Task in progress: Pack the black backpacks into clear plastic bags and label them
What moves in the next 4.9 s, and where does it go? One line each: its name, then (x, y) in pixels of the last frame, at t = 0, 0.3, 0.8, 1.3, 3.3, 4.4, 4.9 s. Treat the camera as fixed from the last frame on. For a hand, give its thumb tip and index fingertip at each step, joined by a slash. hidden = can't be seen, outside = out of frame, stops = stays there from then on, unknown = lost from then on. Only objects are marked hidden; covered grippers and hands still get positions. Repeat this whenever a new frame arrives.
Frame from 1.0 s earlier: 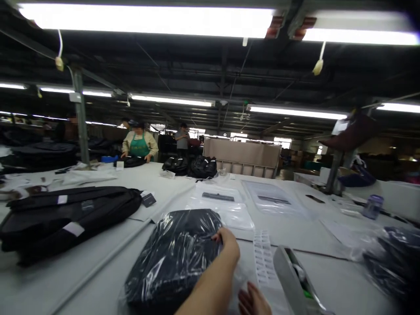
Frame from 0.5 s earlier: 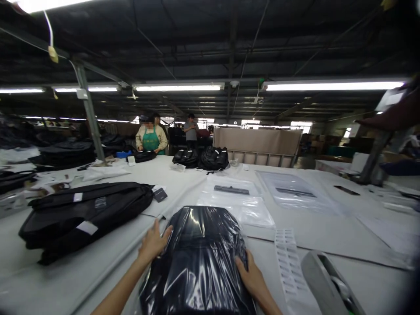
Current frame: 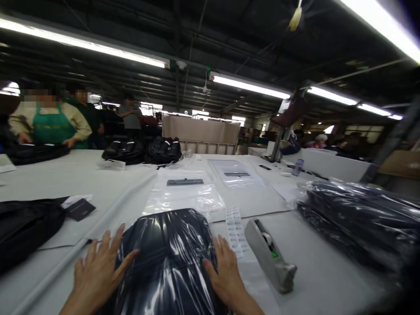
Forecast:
black backpack in clear plastic bag: (167, 267) (165, 260) (164, 257) (155, 252) stops
small white barcode sticker: hidden hidden hidden hidden (173, 223) (162, 231) (162, 233)
left hand: (137, 248)/(127, 226) (145, 257)/(145, 239) (173, 228)/(172, 219) (228, 230)/(222, 230) (168, 249)/(170, 237) (174, 270)/(181, 250) (175, 272)/(182, 250)
right hand: (206, 265)/(212, 242) (191, 274)/(195, 249) (246, 255)/(248, 249) (247, 237)/(247, 231) (179, 220)/(181, 222) (167, 232)/(169, 237) (168, 234)/(172, 239)

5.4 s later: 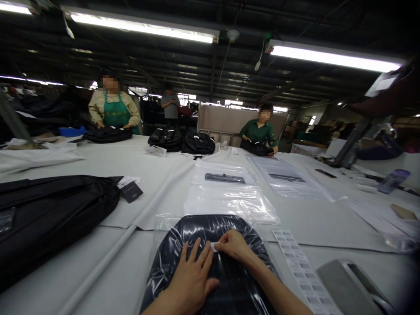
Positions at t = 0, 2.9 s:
black backpack in clear plastic bag: (211, 276) outside
right hand: (216, 244)/(222, 250) outside

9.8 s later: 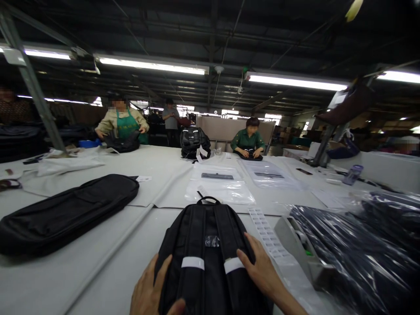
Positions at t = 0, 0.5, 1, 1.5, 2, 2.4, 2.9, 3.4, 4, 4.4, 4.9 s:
black backpack with white strap wraps: (207, 262) (206, 235) (205, 219) (210, 216) (209, 215) (215, 216) (211, 207) (214, 211) (209, 216) (213, 215) (217, 226)

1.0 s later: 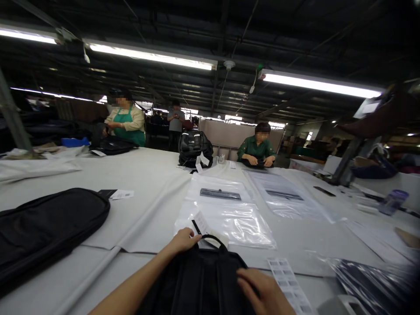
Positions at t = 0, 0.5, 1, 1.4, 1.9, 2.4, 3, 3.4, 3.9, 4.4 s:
black backpack with white strap wraps: (200, 293) (209, 284) (207, 279) (216, 279) (212, 271) (218, 287) (207, 298) (215, 299) (221, 312) outside
left hand: (201, 239)/(196, 240) (202, 240)/(206, 245) (213, 232)/(207, 245) (222, 218)/(218, 238) (229, 231)/(231, 228) (223, 228)/(222, 237) (196, 274)/(205, 276) (227, 286)/(226, 277) (232, 286)/(233, 286) outside/(240, 301)

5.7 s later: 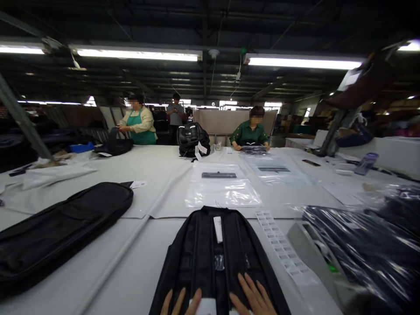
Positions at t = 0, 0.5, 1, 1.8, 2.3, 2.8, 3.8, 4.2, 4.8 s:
black backpack with white strap wraps: (219, 267) (220, 219) (219, 264) (219, 281) (217, 234) (217, 228) (218, 225) (217, 228) (213, 221)

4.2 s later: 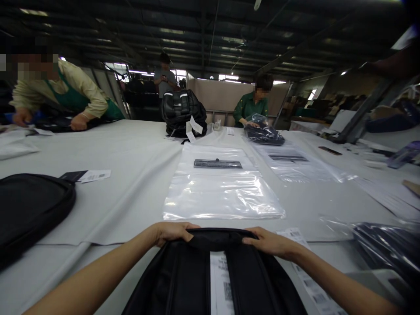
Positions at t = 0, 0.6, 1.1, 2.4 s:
black backpack with white strap wraps: (215, 282) (208, 286) (214, 270) outside
right hand: (243, 241)/(238, 244) (264, 267)/(253, 261) (273, 272)/(261, 259) outside

